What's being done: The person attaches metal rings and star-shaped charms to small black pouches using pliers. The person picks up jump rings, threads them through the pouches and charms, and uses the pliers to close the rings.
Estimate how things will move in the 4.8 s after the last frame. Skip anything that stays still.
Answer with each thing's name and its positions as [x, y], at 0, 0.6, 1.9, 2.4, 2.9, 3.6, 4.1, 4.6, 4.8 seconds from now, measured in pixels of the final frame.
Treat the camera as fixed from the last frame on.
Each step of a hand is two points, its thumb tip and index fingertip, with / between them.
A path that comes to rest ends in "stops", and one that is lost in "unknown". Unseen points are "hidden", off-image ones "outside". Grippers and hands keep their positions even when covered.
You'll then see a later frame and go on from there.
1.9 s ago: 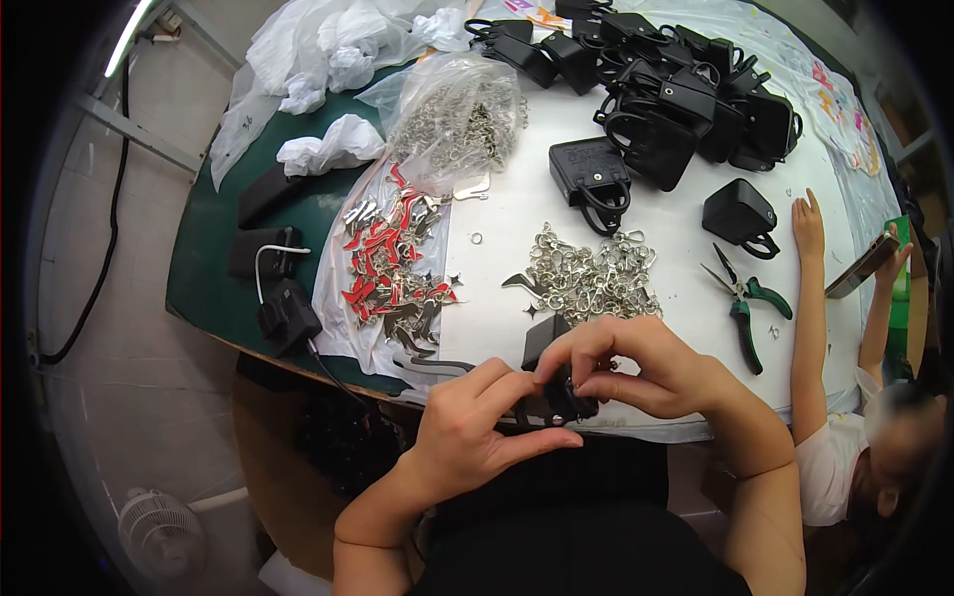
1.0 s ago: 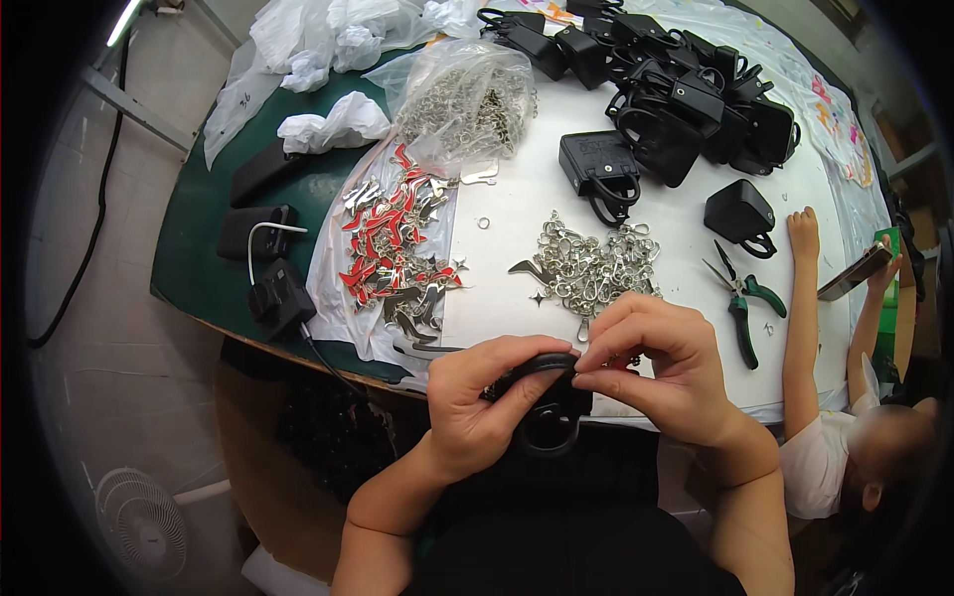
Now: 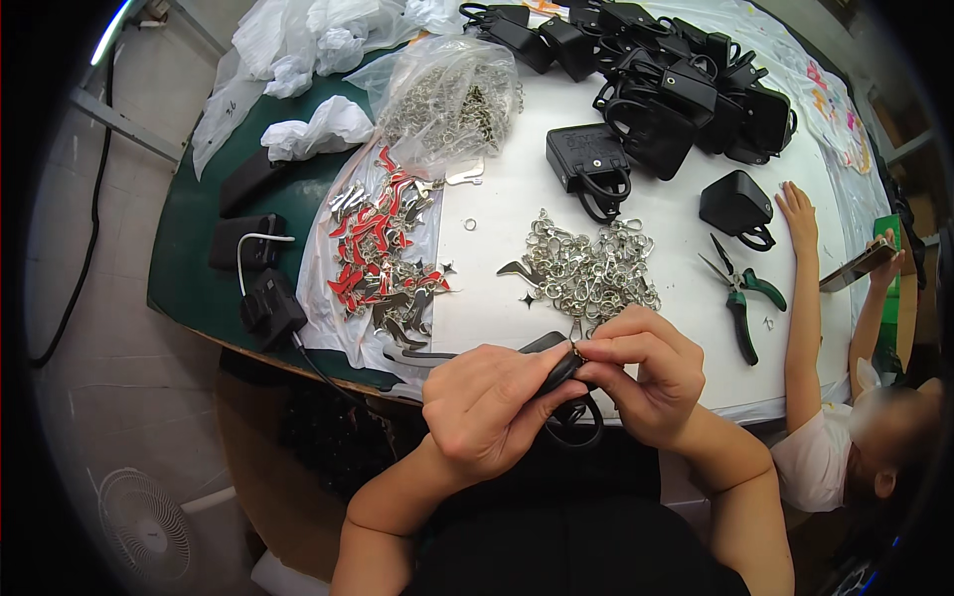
small black pouch: [560, 384] [552, 383] [594, 372] [588, 378] [570, 372] [549, 377] [545, 377] [534, 363] [544, 365]
grey-handled combination pliers: [408, 370] [408, 370] [485, 405] [505, 414] [480, 395] [459, 405] [451, 408] [453, 396] [457, 397]
green-handled needle-nose pliers: [739, 288] [739, 288] [739, 288] [739, 288] [739, 290] [670, 408] [652, 418] [649, 410] [650, 403]
red shoe charm with ring: [575, 350] [584, 385] [627, 411] [618, 393] [608, 377] [591, 388] [590, 392] [581, 367] [589, 368]
left hand: [575, 383]/[566, 341] [565, 394]/[564, 367] [460, 440]/[419, 412] [450, 449]/[428, 402] [414, 427]/[407, 372] [417, 422]/[405, 367] [410, 424]/[400, 364] [398, 420]/[393, 341] [417, 414]/[406, 357]
right hand: [573, 369]/[579, 343] [588, 396]/[584, 378] [621, 421]/[644, 403] [608, 446]/[623, 425] [723, 317]/[753, 259] [677, 435]/[701, 353] [663, 460]/[686, 375] [648, 464]/[668, 389] [654, 444]/[676, 370]

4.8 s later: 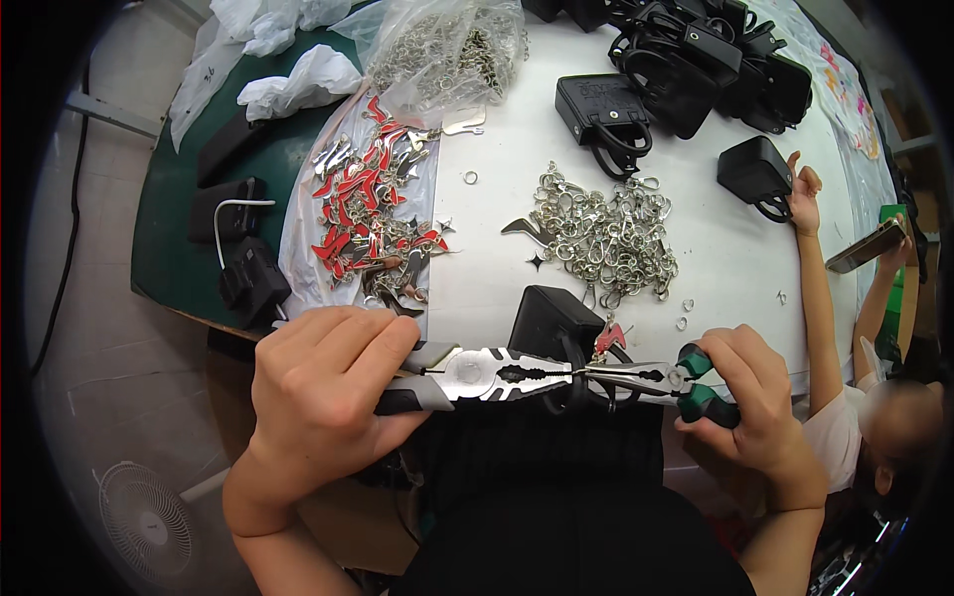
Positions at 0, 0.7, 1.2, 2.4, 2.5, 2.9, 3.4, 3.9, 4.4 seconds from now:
small black pouch: [558, 337] [571, 352] [581, 408] [405, 508] [321, 495] hidden hidden hidden hidden
grey-handled combination pliers: [459, 374] [468, 338] stops
green-handled needle-nose pliers: [674, 381] [689, 386] [727, 277] stops
red shoe charm with ring: [608, 341] [634, 347] [583, 309] [481, 448] [349, 459] hidden hidden hidden hidden
metal jump ring: [470, 177] [470, 177] [470, 177] [470, 177] [470, 177] [475, 176] [668, 225] [675, 232] [654, 269]
silver swivel clasp: hidden hidden hidden hidden hidden hidden hidden [596, 237] [618, 260]
left hand: [416, 394]/[402, 331] [561, 423]/[539, 331] [589, 456]/[595, 335] [411, 549]/[443, 471] [333, 531]/[344, 467] [369, 466]/[357, 389] [587, 292]/[594, 262] [601, 257]/[593, 226] [615, 262]/[600, 244]
right hand: [671, 423]/[698, 345] [686, 435]/[704, 358] [712, 317]/[741, 253] [596, 381]/[578, 344] [598, 266]/[586, 241] [479, 174]/[488, 159] [676, 228]/[665, 217] [676, 242]/[663, 228] [650, 280]/[643, 269]

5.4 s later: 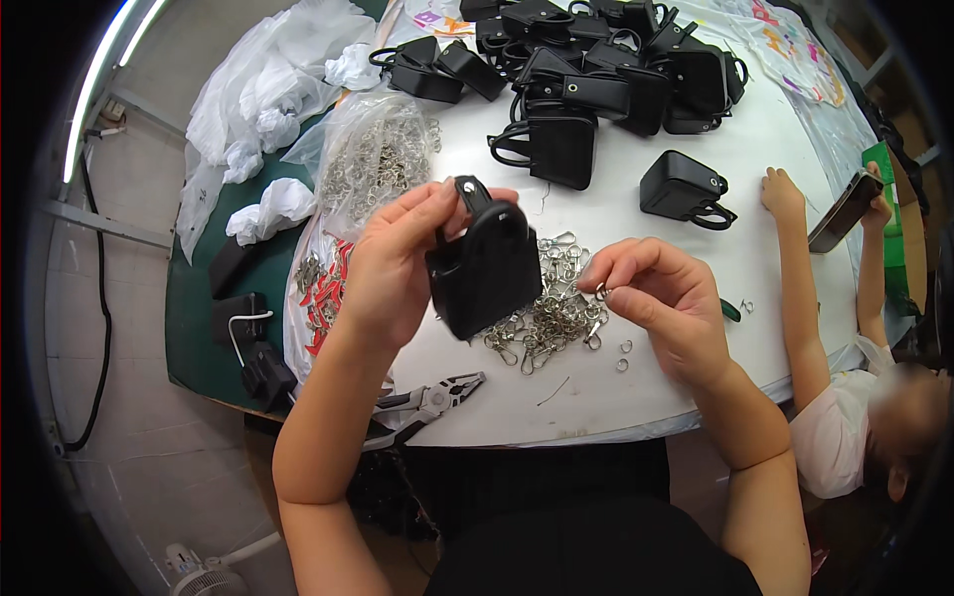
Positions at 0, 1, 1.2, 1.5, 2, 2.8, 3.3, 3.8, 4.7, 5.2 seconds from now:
small black pouch: [484, 271] [515, 335] [516, 325] [509, 324] [521, 378] [520, 422] [523, 411] stops
grey-handled combination pliers: [422, 405] [422, 405] [422, 405] [422, 405] [423, 403] [442, 439] [275, 436] [309, 464] [361, 437] [423, 441]
metal jump ring: [602, 291] [552, 359] [555, 354] [563, 342] [538, 391] [526, 445] [538, 434] [545, 429] [537, 432] [538, 433]
left hand: [432, 178]/[497, 199] [539, 387]/[526, 301] [540, 381]/[528, 316] [538, 378]/[513, 324] [428, 431]/[400, 417] [416, 466]/[390, 450] [302, 482]/[348, 437] [250, 510]/[313, 519] [412, 460]/[395, 465] [438, 443]/[426, 442]
right hand: [605, 303]/[606, 288] [558, 368]/[561, 350] [563, 353]/[565, 338] [573, 332]/[584, 326] [554, 382]/[564, 376] [544, 439]/[558, 432] [557, 425]/[569, 421] stops

